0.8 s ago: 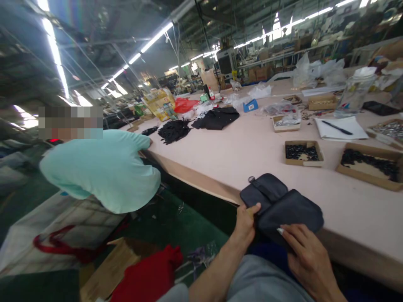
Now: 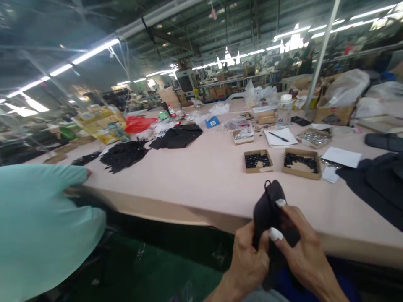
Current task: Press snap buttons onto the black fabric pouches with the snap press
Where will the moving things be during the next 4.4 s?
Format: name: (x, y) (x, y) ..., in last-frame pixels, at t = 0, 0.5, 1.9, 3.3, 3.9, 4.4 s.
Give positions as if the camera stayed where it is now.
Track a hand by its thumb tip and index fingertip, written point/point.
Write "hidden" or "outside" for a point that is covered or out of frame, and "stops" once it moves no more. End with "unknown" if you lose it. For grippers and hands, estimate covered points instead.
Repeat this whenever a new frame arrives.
black fabric pouch with ring: (272, 225) hidden (290, 208) (290, 214) (289, 211) (287, 215)
left hand: (270, 237)/(269, 217) (285, 211)/(269, 181) (282, 181)/(284, 181) (283, 180)/(285, 179) stops

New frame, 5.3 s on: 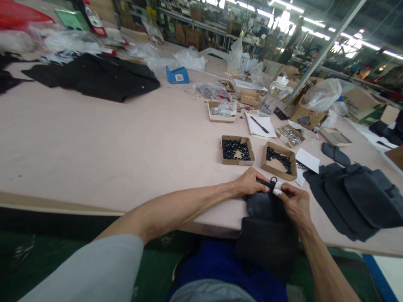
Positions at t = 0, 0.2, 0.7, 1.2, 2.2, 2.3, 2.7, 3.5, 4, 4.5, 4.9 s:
black fabric pouch with ring: (268, 228) (268, 228) (268, 226) (268, 225) (265, 232) (265, 231) (265, 223) (264, 215) (264, 216) (264, 216) (266, 223)

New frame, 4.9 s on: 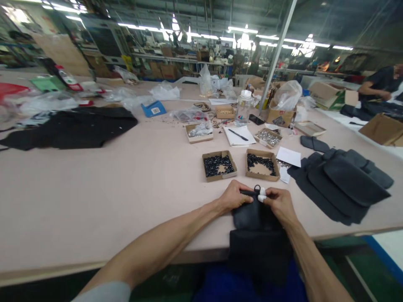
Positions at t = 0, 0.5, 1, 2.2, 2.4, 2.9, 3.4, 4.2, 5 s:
black fabric pouch with ring: (258, 235) (258, 246) (277, 277) (275, 268) (268, 250) (262, 241) (263, 240) (263, 238) (264, 237)
left hand: (253, 202)/(257, 194) (255, 207)/(258, 197) (294, 245)/(286, 227) (279, 244)/(269, 219) (274, 236)/(265, 214) (275, 235)/(265, 214) stops
right hand: (259, 198)/(262, 198) (262, 202)/(263, 200) (277, 225)/(270, 221) (277, 226)/(263, 219) (271, 221)/(261, 219) (270, 212)/(269, 215) (266, 206)/(269, 206) (268, 208)/(269, 207) (269, 205)/(270, 205)

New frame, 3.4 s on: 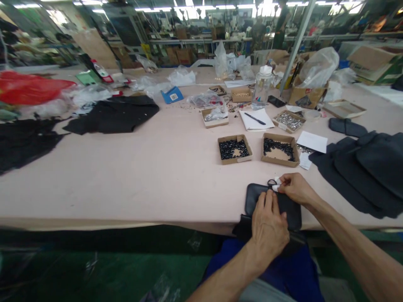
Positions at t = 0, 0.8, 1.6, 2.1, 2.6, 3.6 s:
black fabric pouch with ring: (273, 218) (273, 216) (274, 216) (273, 216) (276, 217) (263, 208)
left hand: (285, 215)/(277, 194) (283, 213)/(278, 192) (284, 215)/(278, 192) (284, 215)/(278, 193) (283, 222)/(277, 194) (275, 227)/(266, 208)
right hand: (279, 189)/(282, 188) (281, 191)/(281, 189) (281, 187)/(283, 187) (277, 187)/(284, 188) (283, 185)/(282, 182) (274, 196)/(270, 198)

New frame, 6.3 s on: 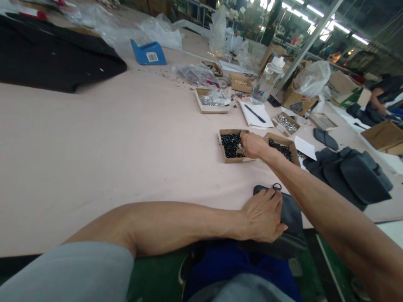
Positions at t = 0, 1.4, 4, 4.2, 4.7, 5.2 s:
black fabric pouch with ring: (281, 221) (283, 221) outside outside outside outside
right hand: (243, 151)/(245, 142) (287, 196)/(286, 194) outside outside outside outside

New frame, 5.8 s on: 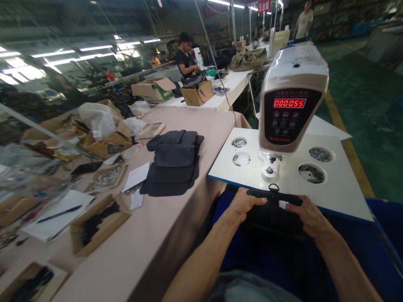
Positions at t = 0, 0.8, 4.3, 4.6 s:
black fabric pouch with ring: (273, 214) (269, 235) (261, 201) (263, 201)
left hand: (270, 204)/(266, 195) (263, 234)/(266, 231) (263, 170)/(262, 169) (263, 170)/(262, 169)
right hand: (281, 208)/(278, 202) (281, 233)/(282, 230) unknown

